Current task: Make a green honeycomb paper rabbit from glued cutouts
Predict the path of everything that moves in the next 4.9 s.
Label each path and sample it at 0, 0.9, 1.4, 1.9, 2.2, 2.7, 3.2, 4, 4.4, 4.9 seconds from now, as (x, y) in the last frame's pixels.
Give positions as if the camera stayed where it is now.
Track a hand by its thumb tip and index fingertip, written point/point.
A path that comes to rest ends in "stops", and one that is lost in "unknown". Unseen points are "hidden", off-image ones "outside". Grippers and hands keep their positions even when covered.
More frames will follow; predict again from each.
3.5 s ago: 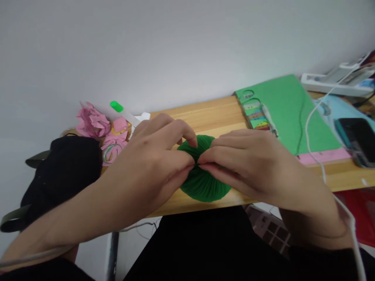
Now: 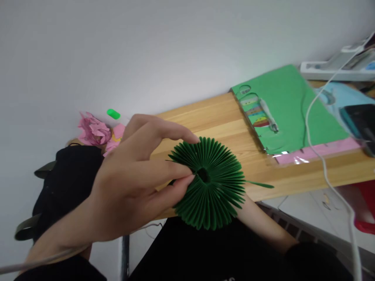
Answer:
green honeycomb paper rabbit: (207, 182) (209, 183) (211, 177) (194, 168) (189, 161) (178, 141) (179, 115) (187, 122) (185, 120) (183, 118)
left hand: (190, 170)/(189, 181) (195, 232)/(197, 144) (191, 183)/(195, 153) (181, 154)/(181, 149) (180, 150)/(187, 128) (162, 133)/(182, 138) (161, 126)/(171, 120) (177, 137)/(163, 120) (180, 135)/(176, 112) (176, 112)/(179, 114)

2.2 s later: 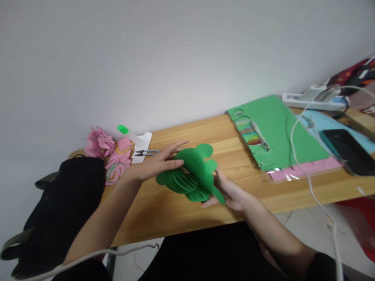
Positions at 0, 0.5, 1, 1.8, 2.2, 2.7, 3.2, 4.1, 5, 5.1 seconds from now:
green honeycomb paper rabbit: (190, 175) (180, 155) (182, 133) (188, 139) (187, 137) (185, 136) stops
left hand: (184, 164)/(189, 144) (166, 148)/(184, 153) (167, 142)/(175, 137) (179, 152)/(167, 136) (182, 150)/(179, 130) (180, 131)/(181, 131) (185, 133)/(180, 129) (174, 149)/(169, 135) (173, 122)/(173, 119) (172, 120)/(172, 119)
right hand: (209, 162)/(194, 177) (220, 131)/(203, 151) (183, 147)/(186, 131) (196, 149)/(197, 128) (194, 152)/(194, 130) (190, 133)/(191, 124) (185, 134)/(188, 120) (199, 137)/(205, 125) (195, 121)/(195, 117) (191, 118)/(190, 114)

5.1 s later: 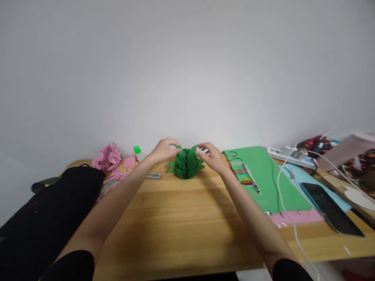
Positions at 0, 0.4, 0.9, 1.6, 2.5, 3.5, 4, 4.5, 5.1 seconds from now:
green honeycomb paper rabbit: (186, 163) (187, 163) (187, 149) (184, 48) (191, 107) (188, 182) (189, 179) (197, 190) (198, 191)
left hand: (181, 150)/(181, 149) (181, 149)/(181, 149) (179, 127)/(178, 129) outside (175, 28)/(164, 34) (179, 165)/(188, 175) (178, 185)/(178, 176) (177, 202)/(179, 181) (187, 207)/(183, 188)
right hand: (196, 151)/(196, 148) (193, 147)/(193, 150) (196, 126)/(195, 129) outside (204, 14)/(212, 34) unknown

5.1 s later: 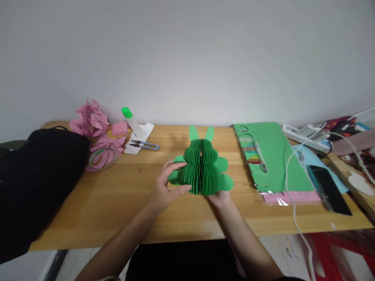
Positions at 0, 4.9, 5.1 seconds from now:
green honeycomb paper rabbit: (201, 167) (172, 161) (174, 160)
left hand: (190, 186)/(186, 165) (165, 151)/(176, 145) (164, 152)/(175, 149)

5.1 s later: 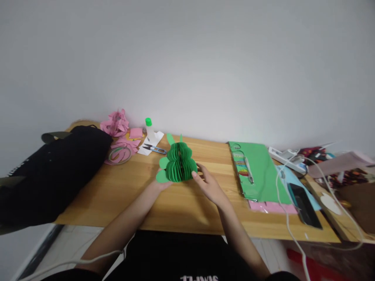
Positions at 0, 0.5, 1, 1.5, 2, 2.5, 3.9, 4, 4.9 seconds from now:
green honeycomb paper rabbit: (180, 162) (185, 153) (189, 156) (191, 156) (193, 162) (198, 167) (194, 170) (195, 171) (198, 172)
left hand: (172, 155)/(182, 154) (179, 149)/(181, 148) (175, 147)/(184, 149) (175, 144)/(183, 146) (181, 150)/(186, 152) (181, 154)/(191, 155) (181, 159)/(187, 161) (182, 159)/(188, 160) (183, 159)/(193, 161)
right hand: (192, 172)/(193, 163) (187, 170)/(194, 150) (186, 173)/(198, 150) (203, 162)/(204, 151) (206, 160)/(197, 157) (210, 160)/(202, 159) (211, 162)/(200, 164) (210, 163)/(199, 164) (213, 163)/(200, 163)

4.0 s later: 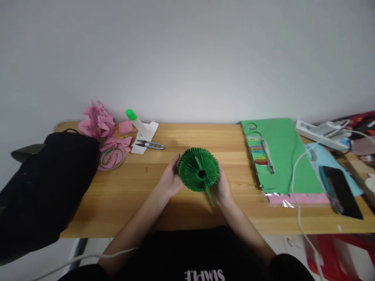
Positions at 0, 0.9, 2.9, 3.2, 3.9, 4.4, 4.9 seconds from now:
left hand: (182, 155)/(189, 157) (183, 155)/(195, 158) (185, 156)/(193, 159) (185, 158)/(191, 159) (179, 152)/(197, 156) (179, 154)/(190, 153) (177, 164)/(176, 152)
right hand: (217, 159)/(203, 160) (221, 158)/(204, 159) (223, 159)/(208, 160) (220, 155)/(207, 158) (233, 147)/(214, 145) (197, 198)/(219, 140) (207, 203)/(223, 151)

